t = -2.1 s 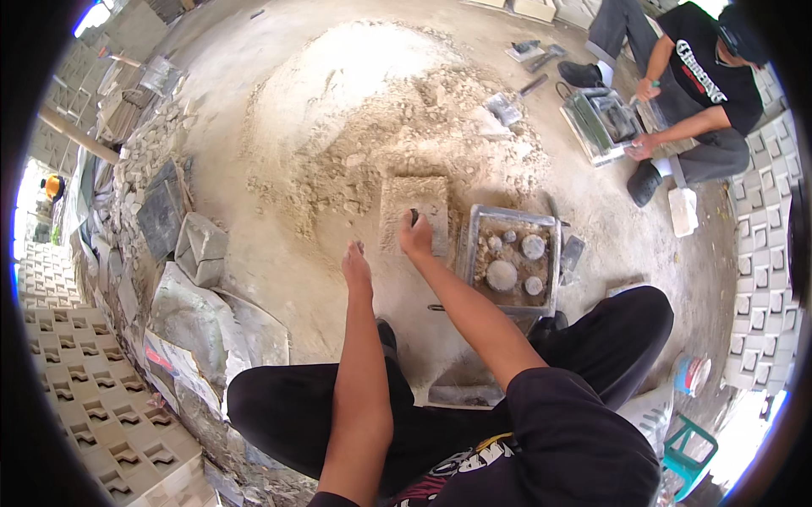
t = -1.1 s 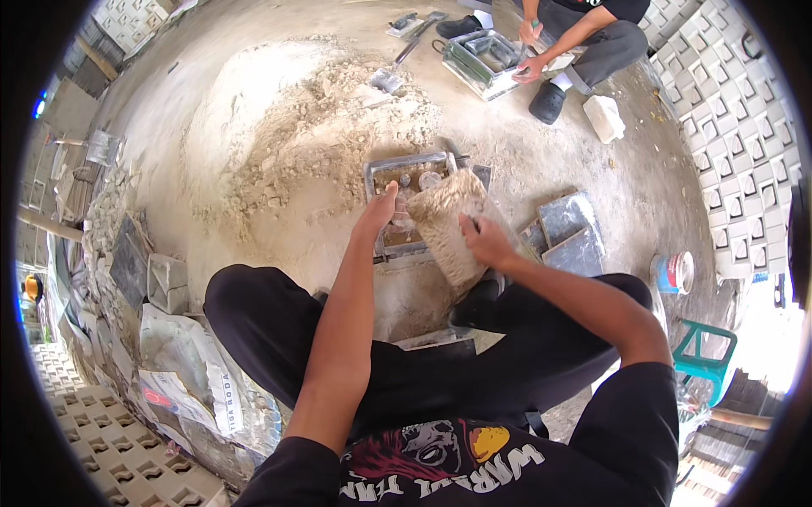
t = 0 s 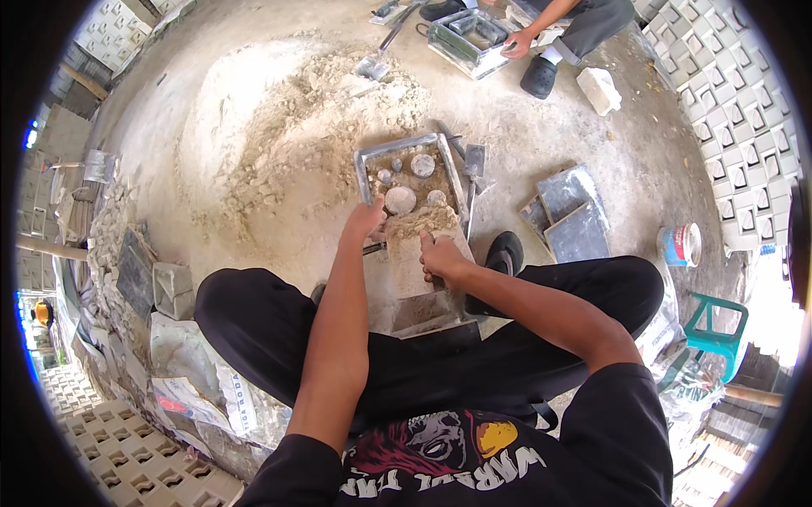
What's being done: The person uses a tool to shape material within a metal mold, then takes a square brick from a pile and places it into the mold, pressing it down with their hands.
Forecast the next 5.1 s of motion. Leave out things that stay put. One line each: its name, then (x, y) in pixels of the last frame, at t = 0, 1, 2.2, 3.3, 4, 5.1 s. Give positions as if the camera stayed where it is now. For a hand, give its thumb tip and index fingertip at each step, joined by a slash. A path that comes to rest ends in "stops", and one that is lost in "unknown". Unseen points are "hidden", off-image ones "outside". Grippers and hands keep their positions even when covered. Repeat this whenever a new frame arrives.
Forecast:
square plastering float with dark handle: (424, 252) (454, 164) (463, 155) (486, 159) (497, 158) (498, 153)
left hand: (382, 196)/(383, 220) (386, 187)/(383, 187) (381, 212)/(377, 201) (444, 225)/(423, 217) (456, 217)/(450, 213) (417, 163)/(404, 161)
right hand: (419, 233)/(422, 254) (450, 185)/(465, 180) (451, 169)/(467, 172) (472, 166)/(487, 167) (486, 161)/(501, 165) (491, 158)/(504, 165)

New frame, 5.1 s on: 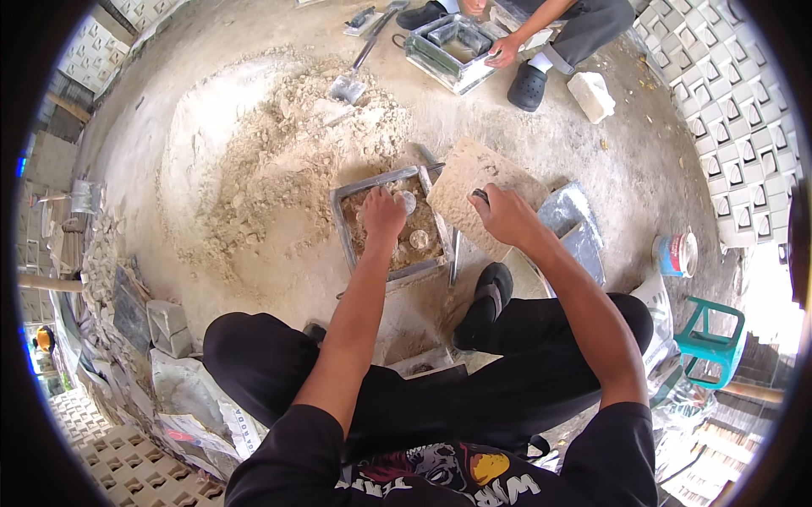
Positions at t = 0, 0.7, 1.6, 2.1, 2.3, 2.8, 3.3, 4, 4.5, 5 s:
square plastering float with dark handle: (485, 191) (485, 195) (476, 208) (487, 206) (495, 206) (494, 205) (490, 197) (285, 235) (314, 245) (296, 249)
left hand: (399, 195)/(385, 192) (427, 205)/(419, 188) (389, 224)/(363, 209) (417, 247)/(400, 222) (437, 256)/(431, 228) (443, 258)/(431, 224) (365, 234)/(347, 213) (232, 253)/(240, 261) (266, 271)/(269, 275) (259, 273)/(265, 274)
right hand: (476, 199)/(491, 203) (478, 201)/(494, 205) (466, 210)/(483, 209) (477, 208)/(493, 210) (485, 206)/(500, 209) (482, 202)/(498, 206) (480, 190)/(495, 195) (275, 238)/(289, 242) (310, 235)/(319, 240) (288, 237)/(298, 242)

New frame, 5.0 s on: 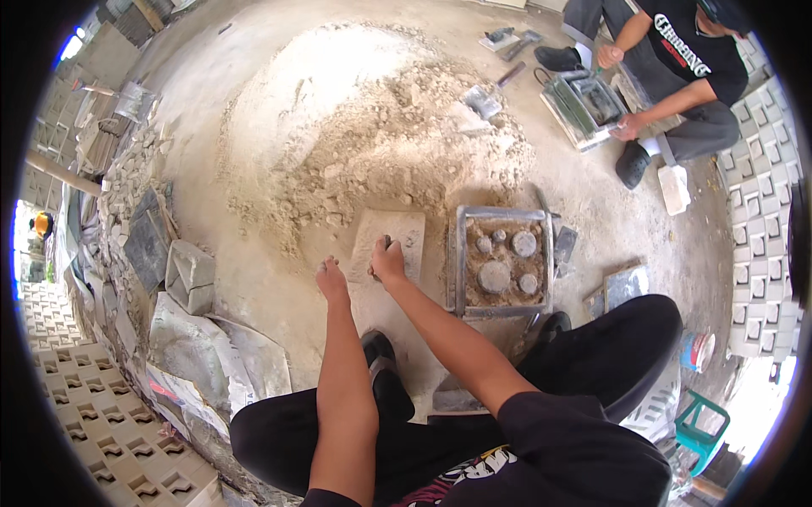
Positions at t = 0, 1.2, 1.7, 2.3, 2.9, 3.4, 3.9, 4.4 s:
metal tamper with flat rectangular head: (562, 257) (542, 265) (581, 285) (615, 228) (598, 218) (603, 222) (581, 223) (565, 228)
left hand: (330, 257)/(333, 258) (463, 270)/(441, 255) (461, 253)/(446, 252) (453, 246)/(447, 258) (455, 244)/(449, 260) (450, 244)/(446, 256) (460, 247)/(447, 251) (452, 243)/(452, 265)
right hand: (383, 232)/(388, 239) (519, 295)/(525, 299) (584, 286)/(581, 274) (643, 196)/(629, 219) (581, 189)/(580, 215) (583, 190)/(578, 217) (562, 186)/(558, 210) (547, 198)/(545, 223)

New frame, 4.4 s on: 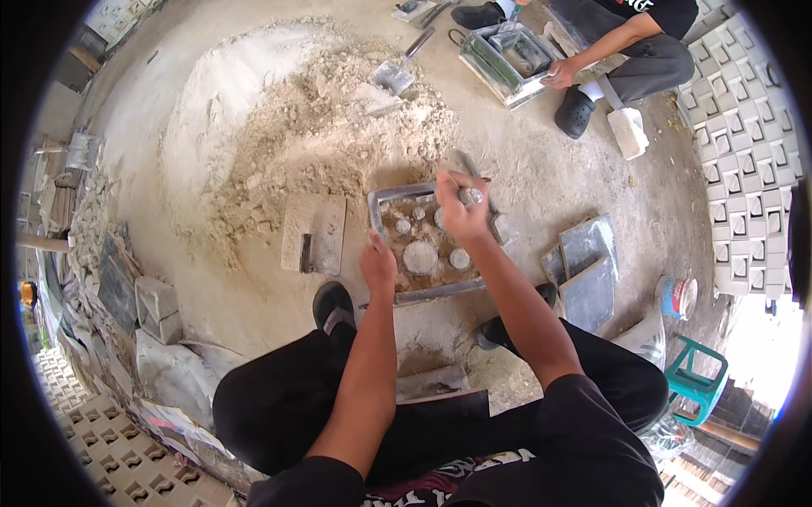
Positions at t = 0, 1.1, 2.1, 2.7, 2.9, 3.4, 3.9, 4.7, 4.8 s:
metal tamper with flat rectangular head: (463, 200) (409, 186) (408, 178) (434, 185) (428, 182) (427, 189) (430, 196) (441, 185) (437, 186)
right hand: (444, 168)/(449, 196) (381, 169)/(393, 196) (388, 154)/(395, 181) (400, 155)/(407, 182) (407, 163)/(411, 192) (406, 168)/(410, 199) (406, 177)/(410, 207) (415, 158)/(423, 186) (415, 160)/(421, 185)

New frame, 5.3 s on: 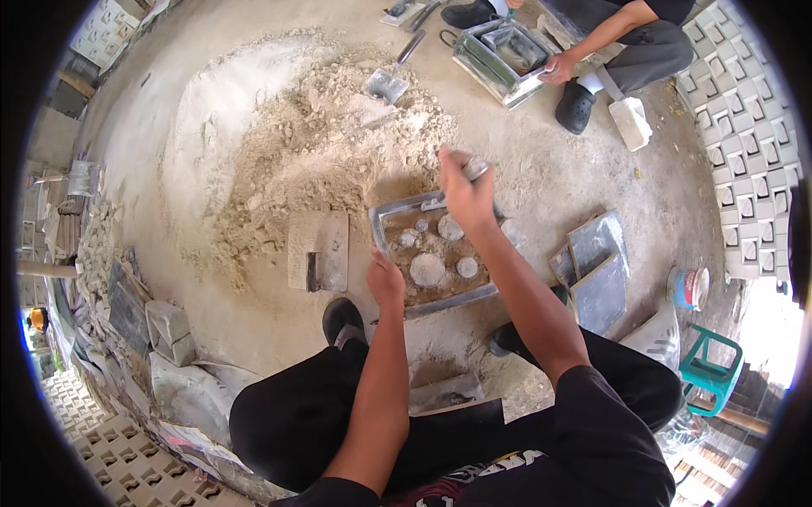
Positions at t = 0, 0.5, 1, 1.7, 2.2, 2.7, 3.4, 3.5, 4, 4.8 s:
metal tamper with flat rectangular head: (458, 183) (470, 183) (445, 183) (448, 201) (481, 189) (491, 188) (496, 206) (494, 198) (500, 200) (518, 176)
right hand: (454, 156)/(458, 186) (462, 154)/(469, 183) (430, 161)/(441, 191) (435, 163)/(440, 192) (474, 166)/(477, 195) (493, 163)/(495, 191) (509, 175)/(500, 202) (502, 168)/(496, 196) (504, 174)/(494, 198) (511, 139)/(497, 173)

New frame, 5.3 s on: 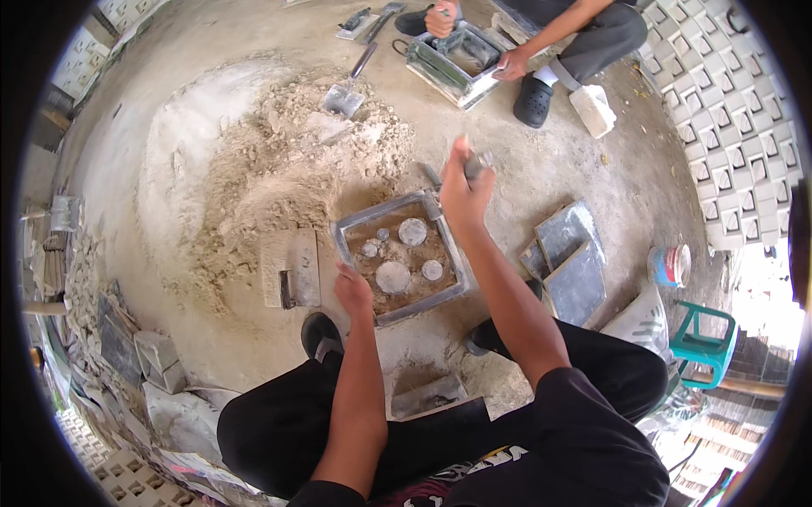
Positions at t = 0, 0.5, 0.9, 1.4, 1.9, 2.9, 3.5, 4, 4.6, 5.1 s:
metal tamper with flat rectangular head: (462, 179) (462, 189) (464, 210) (471, 235) (479, 259) (490, 277) (476, 258) (472, 214) (468, 216) (471, 237)
left hand: (341, 260)/(354, 276) (344, 260)/(356, 276) (344, 259)/(356, 274) (345, 258)/(356, 273) (343, 257)/(355, 271) (344, 258)/(355, 272) (344, 260)/(357, 274) (342, 258)/(356, 273) (343, 259)/(347, 266) (350, 258)/(337, 255)
right hand: (455, 144)/(447, 179) (454, 159)/(451, 191) (465, 178)/(460, 208) (476, 201)/(471, 230) (487, 234)/(479, 261) (493, 248)/(485, 274) (477, 235)/(467, 261) (478, 176)/(471, 210) (465, 174)/(458, 208) (472, 199)/(466, 231)

